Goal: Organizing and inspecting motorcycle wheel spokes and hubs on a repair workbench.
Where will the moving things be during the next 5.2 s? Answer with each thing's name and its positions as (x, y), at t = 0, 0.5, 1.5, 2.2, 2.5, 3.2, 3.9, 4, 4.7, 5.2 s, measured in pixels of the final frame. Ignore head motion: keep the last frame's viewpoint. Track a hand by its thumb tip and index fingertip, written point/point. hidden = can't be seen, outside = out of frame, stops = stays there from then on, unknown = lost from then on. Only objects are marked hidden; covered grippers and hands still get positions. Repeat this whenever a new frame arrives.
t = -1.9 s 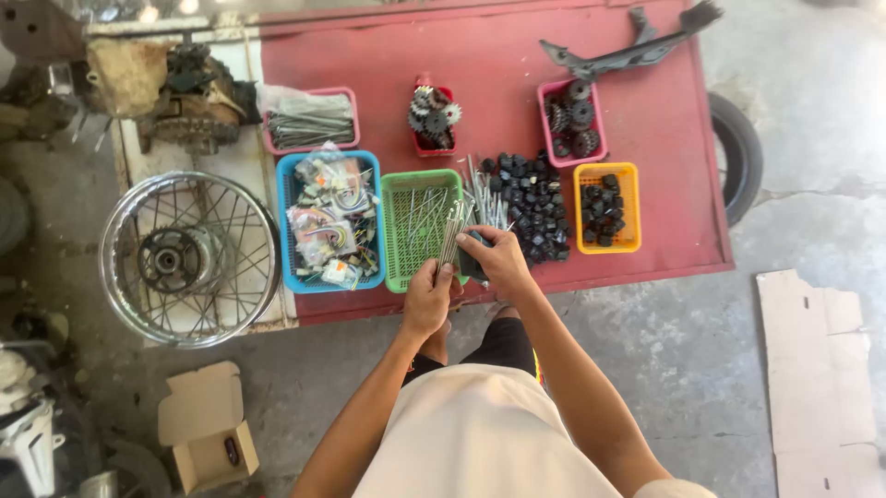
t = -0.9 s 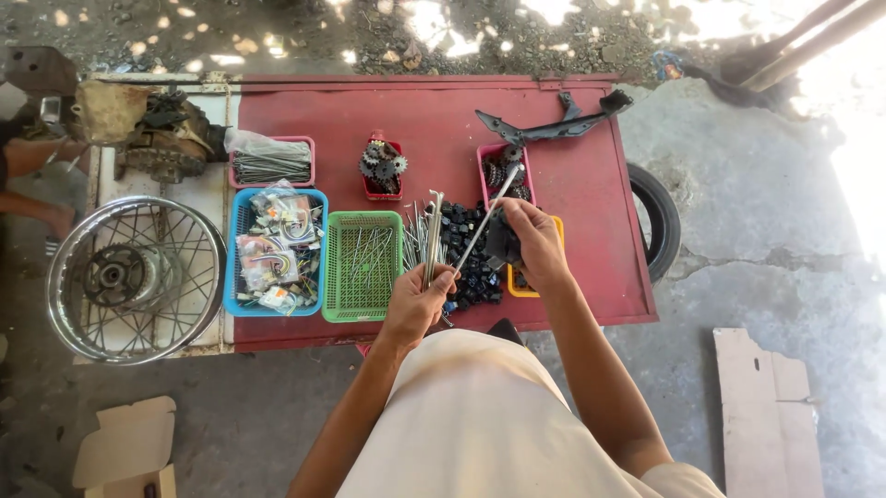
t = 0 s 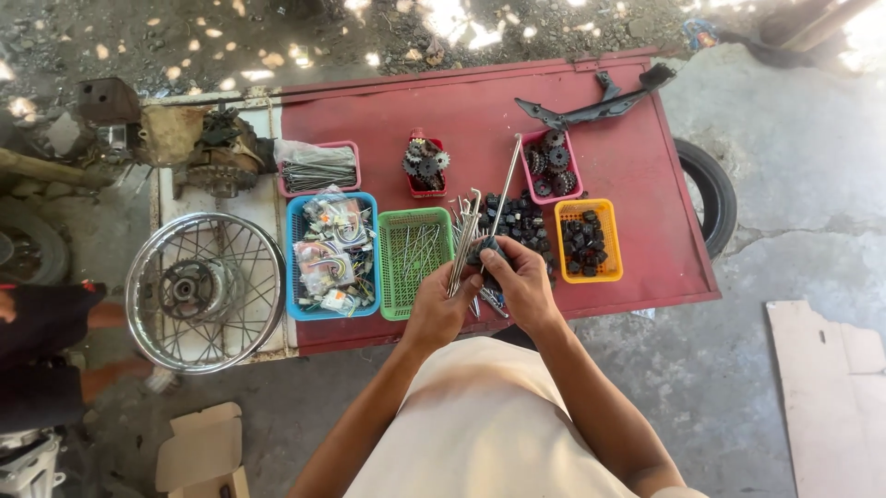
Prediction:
bundle of metal spokes: (465, 242) (493, 246) (546, 263) (463, 260) (481, 275) (529, 252) (487, 251) (483, 256) (482, 255) (500, 238)
dark wiping cloth: (483, 252) (544, 251) (587, 254) (509, 277) (558, 245) (608, 245) (569, 254) (585, 233) (574, 236) (545, 260)
single metal spoke: (504, 194) (561, 225) (589, 225) (533, 240) (542, 258) (607, 234) (565, 246) (558, 251) (545, 252) (568, 218)
left hand: (479, 281)/(485, 280) (524, 293)/(514, 285) (561, 301)/(569, 299) (503, 314)/(492, 306) (502, 319)/(497, 316) (566, 306)/(558, 299) (531, 306)/(516, 299) (520, 309)/(505, 304) (504, 304)/(493, 305) (529, 285)/(518, 289)
right hand: (484, 250)/(474, 242) (549, 236)/(537, 231) (576, 251)/(568, 249) (503, 261)/(501, 262) (567, 219)/(563, 226) (617, 224)/(606, 224) (574, 234)/(569, 230) (598, 209)/(593, 208) (585, 208)/(583, 211) (537, 248)/(537, 246)

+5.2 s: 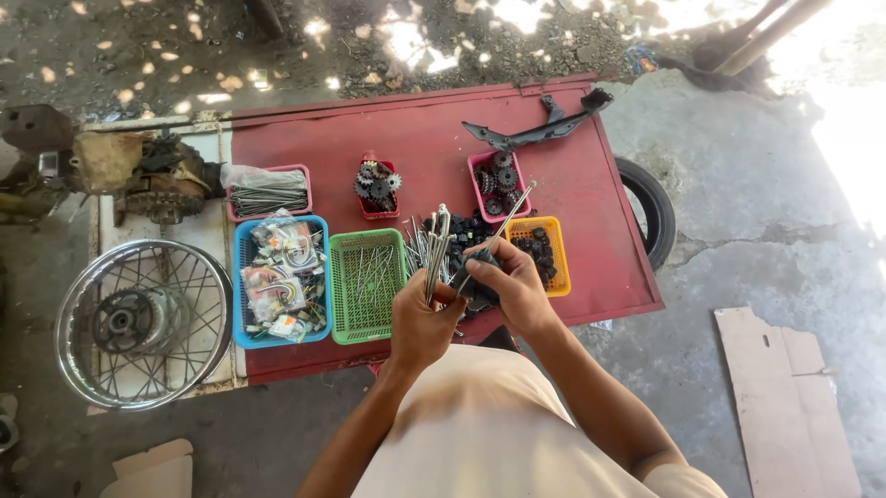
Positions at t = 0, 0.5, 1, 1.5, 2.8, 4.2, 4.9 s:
bundle of metal spokes: (436, 255) (428, 265) (420, 276) (427, 275) (415, 266) (459, 254) (371, 257)
dark wiping cloth: (479, 274) (477, 267) (482, 235) (476, 251) (449, 287) (506, 246) (432, 271)
single metal spoke: (498, 232) (486, 238) (469, 252) (468, 248) (461, 237) (511, 227) (397, 210)
left hand: (466, 299)/(455, 303) (456, 304)/(452, 307) (434, 312)/(442, 320) (440, 313)/(449, 319) (443, 311)/(433, 315) (481, 299)/(478, 297) (405, 281)/(408, 283)
right hand: (470, 263)/(471, 260) (471, 249)/(469, 247) (490, 209)/(485, 211) (468, 228)/(467, 229) (433, 276)/(444, 286) (496, 224)/(504, 235) (421, 260)/(412, 252)

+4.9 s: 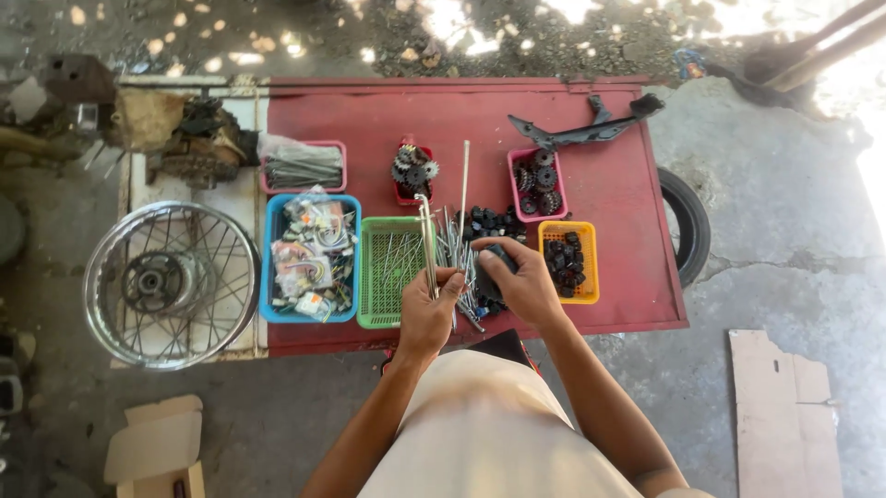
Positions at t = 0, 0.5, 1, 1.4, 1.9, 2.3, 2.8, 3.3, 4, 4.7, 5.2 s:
bundle of metal spokes: (429, 246) (387, 279) (386, 277) (448, 254) (498, 240) (492, 222) (491, 230) (480, 233) (538, 229) (462, 247) (441, 239)
dark wiping cloth: (491, 268) (431, 311) (433, 311) (465, 269) (538, 253) (545, 242) (512, 242) (513, 263) (579, 257) (504, 272) (488, 274)
single metal spoke: (464, 201) (411, 273) (409, 266) (409, 266) hidden hidden hidden hidden hidden hidden hidden
single metal spoke: hidden hidden hidden hidden (518, 256) (523, 220) (529, 217) (530, 228) (597, 210) (518, 231) (513, 249)
left hand: (462, 275)/(464, 277) (390, 300)/(404, 309) (389, 300)/(401, 304) (446, 282)/(456, 301) (495, 271)/(506, 280) (496, 257)/(508, 261) (488, 267)/(496, 277) (494, 284)/(490, 282) (567, 282)/(561, 276) (499, 292)/(492, 283) (464, 289)/(464, 286)
right hand: (482, 256)/(472, 245) (417, 305)/(422, 309) (420, 297)/(428, 306) (442, 262)/(449, 258) (524, 241)/(527, 243) (575, 216)/(542, 212) (514, 235)/(499, 233) (513, 244)/(504, 245) (577, 244)/(565, 246) (498, 261)/(491, 269) (496, 257)/(484, 254)

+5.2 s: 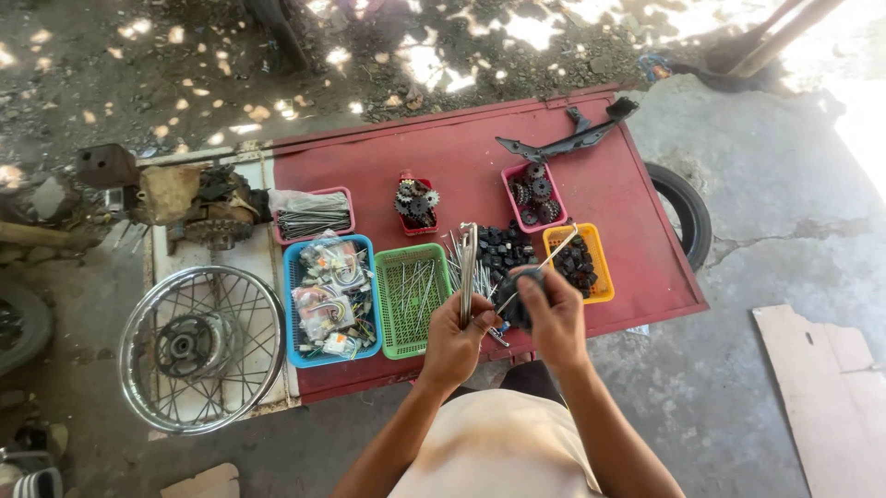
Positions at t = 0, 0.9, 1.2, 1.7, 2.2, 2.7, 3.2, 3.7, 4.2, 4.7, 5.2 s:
bundle of metal spokes: (468, 273) (528, 248) (524, 263) (494, 269) (477, 261) (506, 253) (528, 263) (500, 265) (461, 257) (484, 262) (495, 234)
dark wiping cloth: (518, 296) (579, 275) (612, 237) (553, 266) (511, 289) (543, 269) (610, 228) (562, 253) (535, 265) (575, 228) (555, 264)
single metal spoke: (536, 270) (592, 236) (596, 250) (553, 250) (528, 248) (554, 231) (586, 248) (561, 241) (545, 240) (552, 245) (567, 209)
left hand: (496, 315)/(496, 312) (560, 289)/(559, 292) (565, 302)/(555, 305) (531, 305)/(522, 308) (502, 303)/(492, 307) (536, 291)/(528, 296) (553, 303)/(547, 306) (536, 301)/(522, 310) (499, 295)/(485, 302) (511, 302)/(502, 311) (544, 278)/(519, 281)
right hand: (522, 279)/(510, 278) (573, 270)/(561, 274) (617, 217)/(600, 220) (549, 258)/(539, 260) (505, 283)/(498, 287) (538, 260)/(529, 258) (613, 207)/(596, 213) (556, 242)/(545, 245) (529, 256)/(518, 254) (570, 216)/(553, 221) (541, 266)/(539, 277)

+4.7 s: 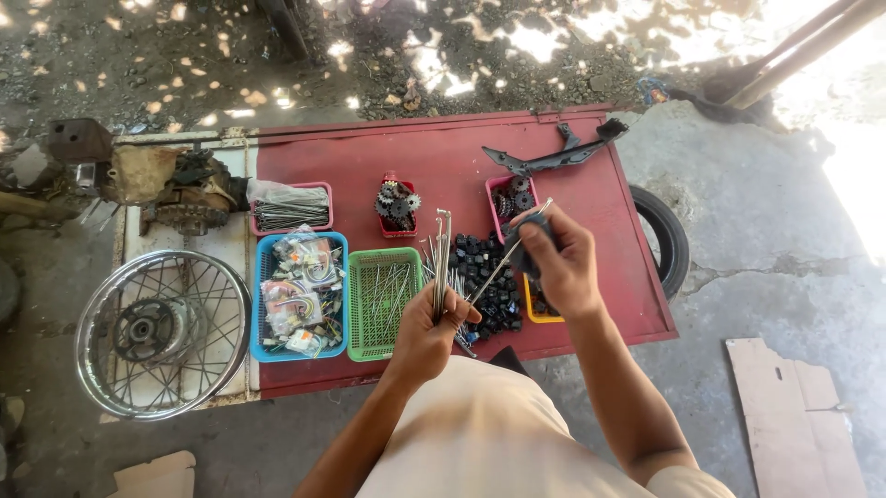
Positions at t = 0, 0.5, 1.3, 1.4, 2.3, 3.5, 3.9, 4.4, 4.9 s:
bundle of metal spokes: (442, 266) (455, 239) (466, 265) (462, 259) (488, 262) (527, 284) (448, 277) (446, 291) (456, 289)
dark wiping cloth: (529, 239) (508, 274) (564, 238) (545, 250) (543, 275) (555, 292) (496, 283) (500, 279) (521, 267)
single metal spoke: (508, 255) (527, 219) (541, 253) (536, 249) (550, 244) (562, 261) (498, 265) (488, 283) (500, 278)
left hand: (466, 308)/(455, 316) (501, 287)/(475, 287) (503, 311)/(481, 316) (501, 304)/(482, 311) (531, 311)/(505, 309) (546, 321)/(547, 318) (474, 327)/(469, 317) (451, 333)/(456, 326) (462, 331)/(464, 326)
right hand: (524, 227)/(510, 230) (493, 274)/(492, 285) (568, 221)/(554, 225) (544, 234)/(529, 237) (539, 264)/(523, 266) (550, 283)/(540, 285) (492, 269)/(480, 268) (506, 256)/(492, 255) (530, 245)/(513, 241)

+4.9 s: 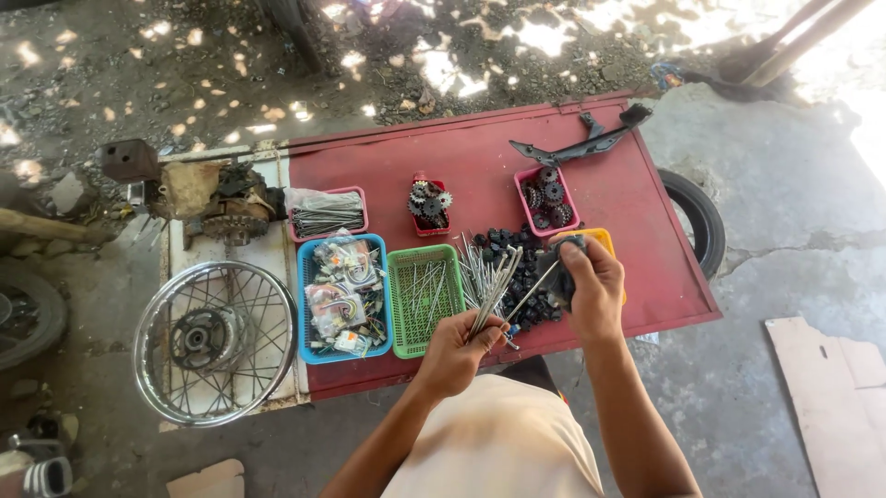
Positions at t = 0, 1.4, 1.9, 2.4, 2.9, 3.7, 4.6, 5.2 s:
bundle of metal spokes: (494, 293) (561, 286) (494, 283) (416, 309) (444, 301) (532, 256) (539, 264) (476, 260)
dark wiping cloth: (562, 268) (609, 309) (532, 300) (467, 331) (464, 313) (557, 290) (584, 237) (515, 275)
single metal spoke: (540, 281) (606, 264) (511, 253) (449, 304) hidden hidden hidden hidden
single metal spoke: hidden hidden hidden hidden hidden (562, 240) (578, 230) (527, 231)
left hand: (504, 335)/(506, 330) (605, 325)/(598, 321) (516, 309)/(525, 309) (423, 326)/(432, 330) (445, 322)/(456, 330) (538, 285)/(547, 294) (553, 296)/(567, 304) (497, 298)/(499, 306)
right hand: (570, 247)/(552, 244) (601, 307)/(586, 302) (513, 302)/(508, 297) (457, 324)/(462, 330) (448, 304)/(451, 303) (559, 260)/(534, 264) (584, 217)/(571, 226) (510, 249)/(498, 257)

